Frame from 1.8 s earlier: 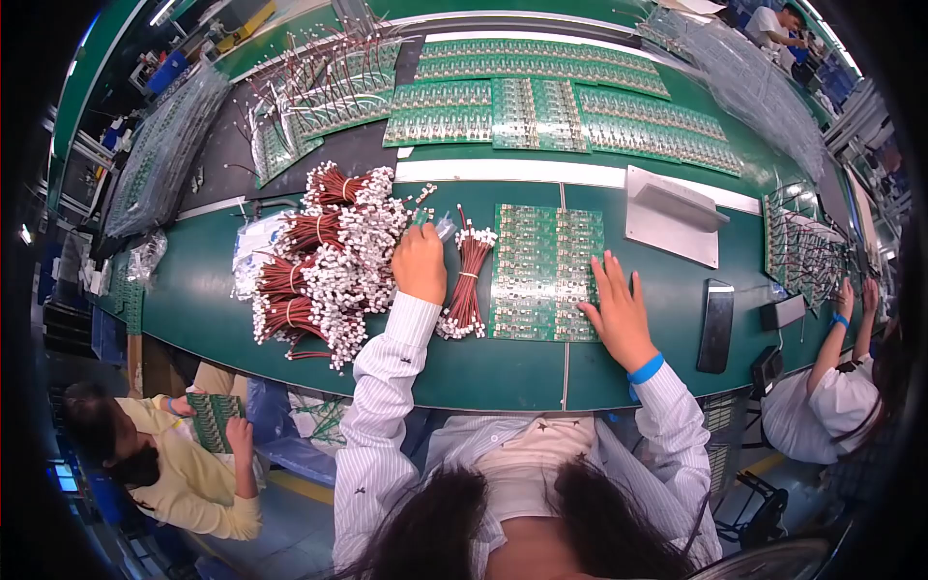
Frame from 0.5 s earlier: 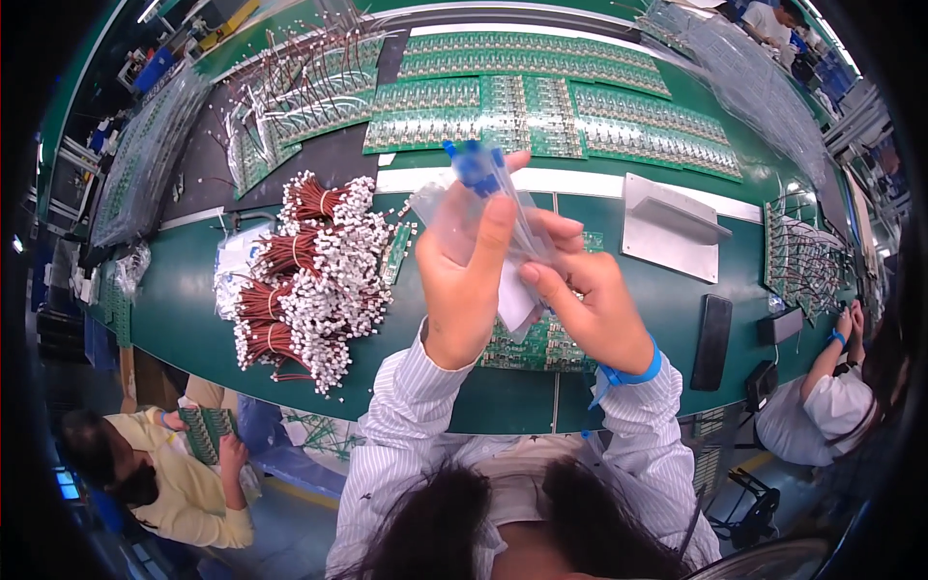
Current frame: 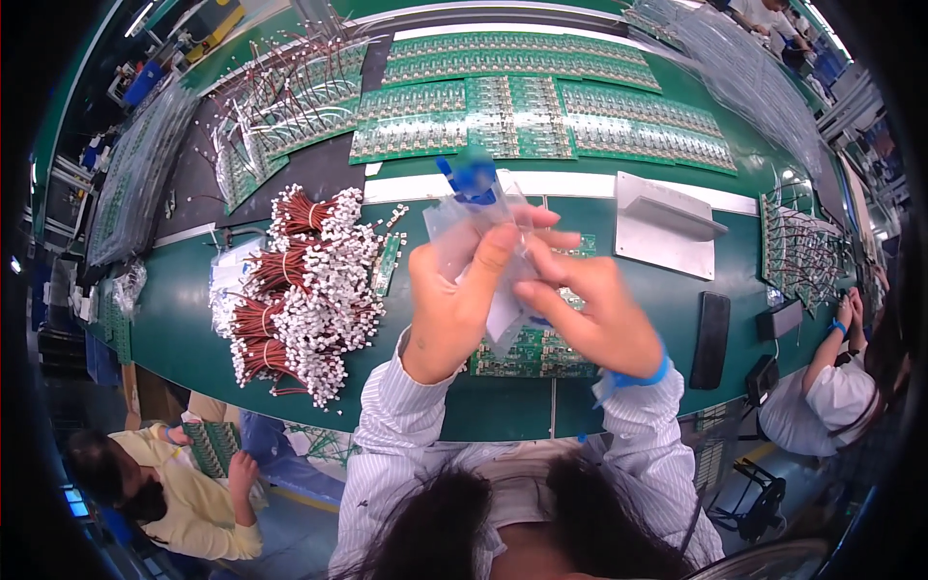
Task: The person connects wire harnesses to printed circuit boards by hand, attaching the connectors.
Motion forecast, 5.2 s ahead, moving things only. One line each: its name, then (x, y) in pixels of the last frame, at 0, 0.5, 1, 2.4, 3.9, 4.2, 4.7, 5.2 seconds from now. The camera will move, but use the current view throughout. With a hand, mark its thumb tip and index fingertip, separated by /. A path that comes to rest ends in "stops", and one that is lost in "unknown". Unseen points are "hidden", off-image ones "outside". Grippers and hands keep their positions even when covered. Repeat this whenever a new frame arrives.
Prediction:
clear plastic bag of blue-tipped ribbon cables: (483, 244) (552, 286) (552, 289) (420, 210) (470, 298) (471, 264) (477, 280) (473, 279)
white flat ribbon cable: hidden hidden hidden (659, 216) (649, 216) (546, 233) (531, 241) (527, 252)
left hand: (513, 223)/(540, 214) (582, 291)/(596, 289) (580, 293)/(597, 292) (443, 203)/(462, 193) (478, 282)/(485, 288) (476, 247)/(486, 251) (488, 270)/(497, 277) (483, 270)/(493, 274)
right hand: (534, 293)/(523, 281) (631, 261)/(640, 258) (628, 266)/(633, 256) (674, 221)/(682, 206) (593, 202)/(585, 195) (528, 228)/(529, 225) (521, 235)/(522, 234) (521, 236)/(523, 233)

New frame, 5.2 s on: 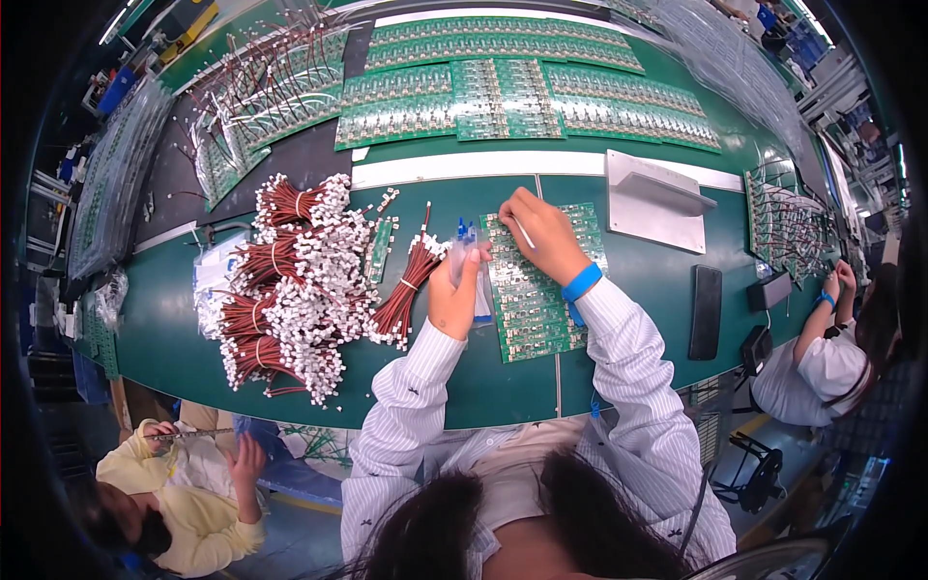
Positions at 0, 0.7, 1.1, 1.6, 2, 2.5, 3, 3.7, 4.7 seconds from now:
clear plastic bag of blue-tipped ribbon cables: (465, 264) (466, 264) (467, 266) (468, 269) (482, 279) (459, 262) (460, 262) (460, 264) (469, 263)
white flat ribbon cable: (522, 232) (511, 181) (497, 193) (506, 182) stops
white flat ribbon cable: hidden hidden hidden hidden hidden (496, 246) (509, 194) (503, 180) (524, 200)
right hand: (511, 218)/(513, 215) (510, 222)/(514, 219) (510, 222)/(513, 219) (516, 226)/(521, 221) (515, 232)/(517, 225) (526, 253)/(523, 249) (527, 211)/(526, 206) (529, 222)/(528, 217) (513, 237)/(515, 228)

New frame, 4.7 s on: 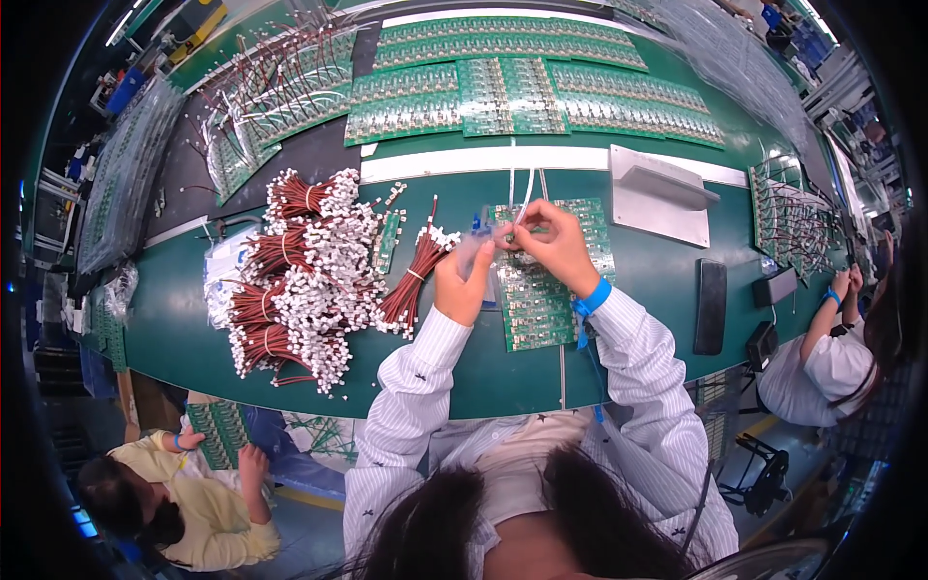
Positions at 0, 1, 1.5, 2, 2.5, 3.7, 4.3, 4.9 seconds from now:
clear plastic bag of blue-tipped ribbon cables: (474, 255) (467, 258) (445, 263) (451, 261) (448, 256) (487, 266) (481, 258) (483, 259)
white flat ribbon cable: (528, 194) (529, 228) (509, 240) (490, 253) hidden (504, 185) stops
white flat ribbon cable: hidden hidden hidden hidden hidden (522, 243) (506, 265) hidden
left hand: (490, 244)/(502, 244) (476, 241)/(488, 242) (453, 244)/(467, 243) (455, 241)/(468, 242) (456, 243)/(465, 242) (503, 254)/(520, 257) (493, 244)/(508, 244) (498, 246)/(513, 249)
right hand: (518, 230)/(519, 221) (519, 228)/(521, 228) (502, 243)/(502, 232) (503, 241)/(504, 233) (503, 238)/(501, 228) (565, 253)/(557, 247) (523, 295)/(516, 289) (574, 310)/(572, 307)

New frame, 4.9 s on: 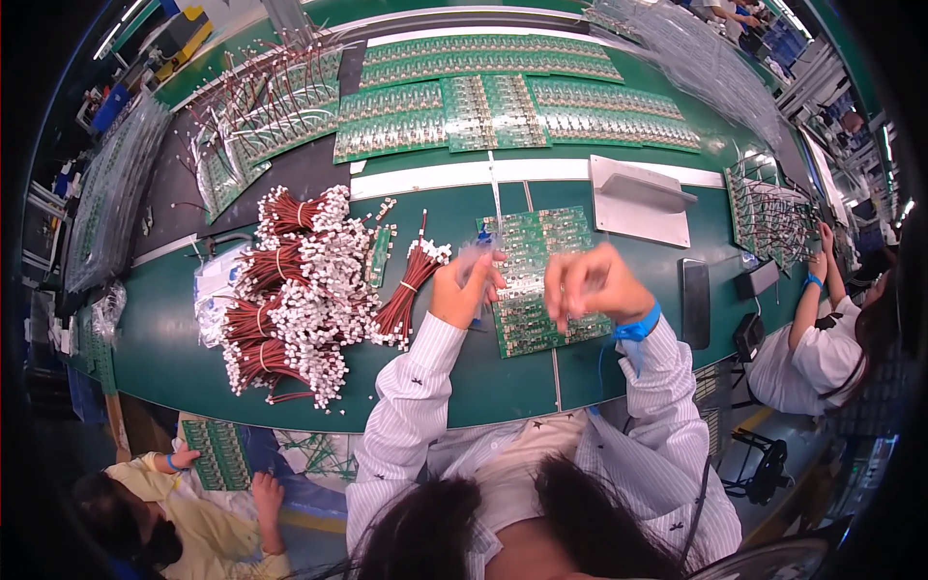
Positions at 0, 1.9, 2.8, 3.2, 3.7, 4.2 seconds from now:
green circuit board panel: (542, 280) (542, 280) (542, 280) (536, 256) stops
white flat ribbon cable: hidden (509, 210) (497, 207) (490, 190) stops
right hand: (567, 311)/(565, 308) (509, 257)/(514, 254) (509, 252)/(511, 246) (512, 228)/(505, 215) (524, 246)/(517, 245) (522, 264)/(517, 264)

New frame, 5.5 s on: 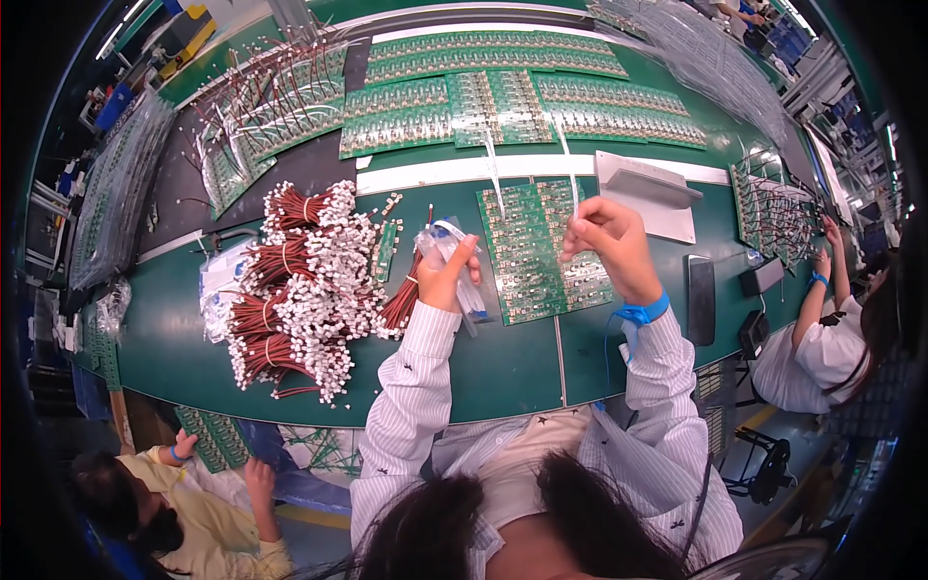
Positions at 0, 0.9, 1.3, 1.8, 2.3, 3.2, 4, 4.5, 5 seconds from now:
white flat ribbon cable: (570, 167) (514, 198) stops
white flat ribbon cable: hidden hidden hidden hidden hidden (541, 197) (515, 212) (518, 212) (522, 206)
left hand: (470, 239)/(473, 244) (489, 250)/(491, 254) stops
right hand: (570, 231)/(565, 229) (516, 236)/(521, 231) (515, 240)/(520, 235) (515, 240)/(517, 236) (519, 253)/(524, 246) (538, 242)/(536, 238) (520, 254)/(525, 251) stops

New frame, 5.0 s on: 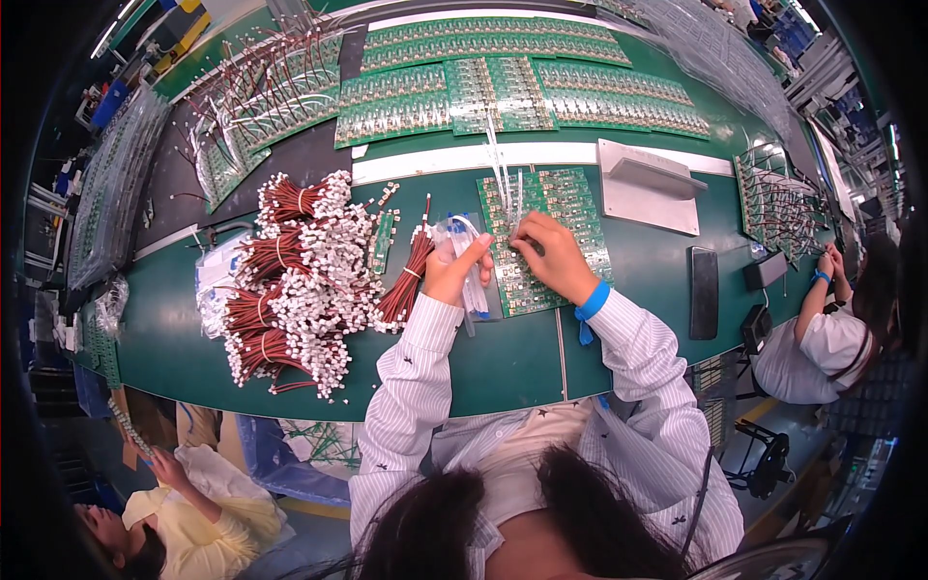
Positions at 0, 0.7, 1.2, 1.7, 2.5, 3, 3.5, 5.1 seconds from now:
white flat ribbon cable: hidden hidden hidden hidden (494, 237) (508, 257) (529, 204) (512, 224)
left hand: (485, 237)/(487, 244) (487, 238)/(488, 246) (491, 240)/(492, 252) (485, 237)/(489, 244) (503, 249)/(504, 252) stops
right hand: (520, 244)/(524, 240) (518, 245)/(522, 242) (517, 245)/(521, 242) (516, 245)/(520, 242) (517, 264)/(510, 263) (520, 265)/(514, 265) (536, 249)/(532, 239) (523, 261)/(527, 257)

